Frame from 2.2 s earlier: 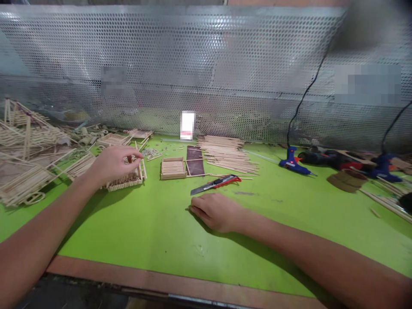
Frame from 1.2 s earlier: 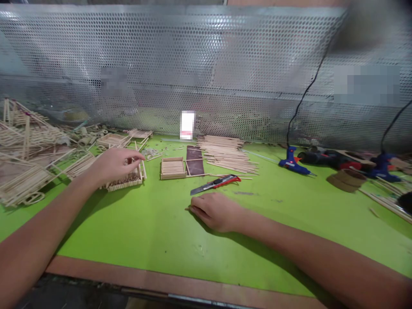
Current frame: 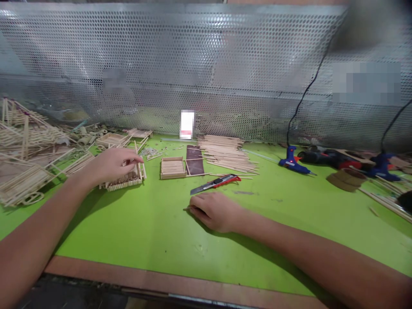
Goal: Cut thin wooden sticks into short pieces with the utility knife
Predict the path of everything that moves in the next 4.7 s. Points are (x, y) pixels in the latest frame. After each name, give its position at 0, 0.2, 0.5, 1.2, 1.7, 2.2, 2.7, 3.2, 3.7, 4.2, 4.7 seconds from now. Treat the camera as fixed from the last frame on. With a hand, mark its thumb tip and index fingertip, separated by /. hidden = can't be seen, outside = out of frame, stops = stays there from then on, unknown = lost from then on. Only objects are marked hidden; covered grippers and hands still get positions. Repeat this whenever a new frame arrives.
red and black utility knife: (217, 182) (217, 182) (212, 184) (202, 207) (206, 212) (205, 213) (204, 215) (204, 214) (203, 215) (196, 216) (196, 207)
short thin wooden stick: (187, 209) (189, 211) (191, 212) (191, 212) (192, 213) (191, 212) (192, 215) (192, 214) (192, 216) (187, 214) (192, 211)
left hand: (136, 163)/(142, 164) (148, 170)/(152, 172) (169, 198)/(173, 201) (182, 209)/(179, 206) (188, 217)/(180, 221) (188, 219)/(180, 223) (189, 219)/(182, 223) (189, 219)/(182, 223) (186, 220)/(179, 226) (180, 219)/(173, 226) (186, 222)/(195, 205)
right hand: (191, 209)/(196, 211) (191, 208)/(185, 204) (210, 180)/(207, 177) (206, 207)/(203, 207) (212, 213)/(211, 216) (206, 217)/(210, 217) (207, 215)/(212, 218) (208, 214)/(211, 218) (210, 212)/(211, 219) (202, 217)/(204, 220) (203, 212)/(201, 213)

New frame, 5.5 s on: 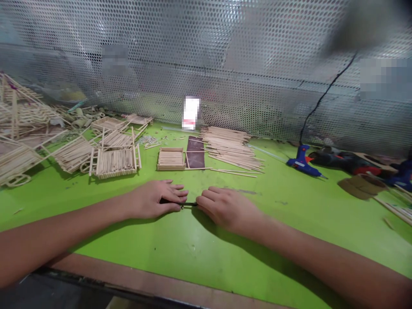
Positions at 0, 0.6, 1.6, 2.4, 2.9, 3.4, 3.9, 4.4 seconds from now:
red and black utility knife: (194, 204) (195, 203) (186, 203) (188, 204) (190, 203) (181, 203) (212, 184) (212, 186)
short thin wooden stick: (183, 205) (182, 201) (181, 205) (176, 205) (178, 199) (172, 199) (191, 175) hidden
left hand: (180, 210)/(190, 203) (180, 201)/(175, 207) (177, 215)/(186, 199) (175, 210)/(183, 200) (179, 202)/(174, 206) (169, 202)/(164, 206) (196, 185)/(195, 185) (191, 190)/(189, 201)
right hand: (203, 206)/(203, 208) (201, 204)/(202, 209) (194, 205)/(191, 205) (197, 206)/(195, 207) (198, 207)/(196, 208) (187, 205)/(186, 206) (213, 185)/(210, 188) (214, 179)/(214, 190)

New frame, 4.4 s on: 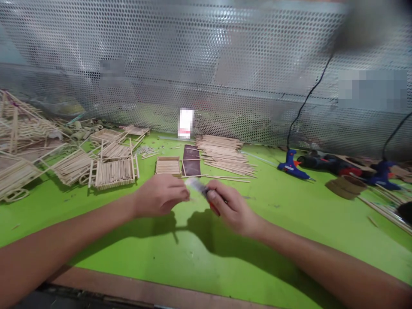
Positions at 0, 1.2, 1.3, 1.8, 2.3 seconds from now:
red and black utility knife: (206, 192) (226, 190) stops
left hand: (187, 197)/(186, 208) (189, 206)/(183, 210) (187, 205)/(190, 204) (190, 210)/(198, 208) (192, 207)/(196, 207)
right hand: (208, 186)/(209, 196) (197, 205)/(203, 211) (197, 203)/(201, 207) (203, 207)/(202, 212) (202, 205)/(205, 212)

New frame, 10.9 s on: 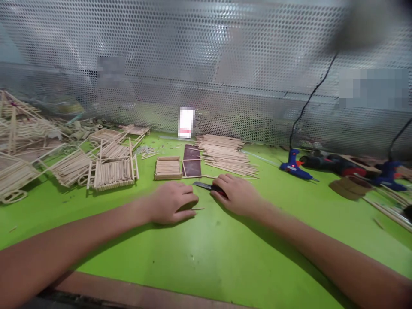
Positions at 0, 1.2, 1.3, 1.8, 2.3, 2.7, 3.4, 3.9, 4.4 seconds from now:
red and black utility knife: (215, 189) (203, 213) (203, 213) (204, 213) (202, 212) (197, 211) (200, 213) (202, 212) (194, 209)
short thin wooden stick: (198, 209) (196, 213) (195, 213) (196, 211) (194, 210) (192, 214) (192, 212) (192, 212) (185, 207)
left hand: (195, 213)/(196, 204) (193, 219)/(204, 206) (194, 218)/(202, 209) (197, 211)/(191, 211) (193, 209)/(186, 214) (193, 215)/(193, 206) (194, 215)/(193, 211) (195, 209)/(188, 211) (185, 207)/(180, 207)
right hand: (211, 190)/(214, 189) (215, 215)/(211, 216) (215, 216)/(210, 216) (215, 216)/(212, 218) (211, 215)/(207, 218) (204, 213)/(204, 216) (208, 215)/(207, 216) (215, 214)/(211, 219) (201, 211)/(201, 215)

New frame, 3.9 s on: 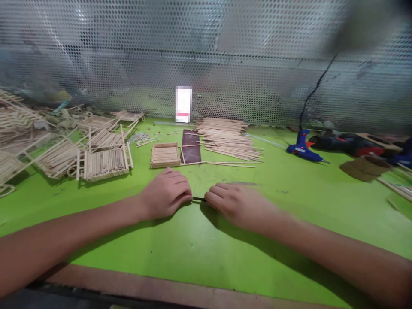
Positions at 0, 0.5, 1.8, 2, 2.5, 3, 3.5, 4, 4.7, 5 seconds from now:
red and black utility knife: (203, 199) (194, 196) (195, 198) (196, 197) (197, 197) (195, 196) (185, 197) (186, 200) (201, 169) (204, 171)
short thin wooden stick: (192, 199) (185, 194) (184, 198) (184, 199) (185, 196) (183, 197) (177, 195) (176, 201) hidden hidden
left hand: (195, 196)/(188, 199) (183, 194)/(179, 195) (189, 203)/(188, 195) (187, 196)/(188, 192) (185, 197)/(182, 195) (184, 196)/(178, 198) (171, 197)/(167, 198) (177, 203)/(182, 199) (175, 195)/(174, 194) (178, 197)/(174, 196)
right hand: (216, 201)/(212, 205) (201, 198)/(201, 202) (208, 202)/(204, 201) (206, 200)/(204, 200) (208, 199)/(205, 202) (207, 198)/(204, 202) (193, 199)/(190, 200) (188, 199)/(191, 198) (205, 172)/(204, 172) (200, 177)/(198, 174)

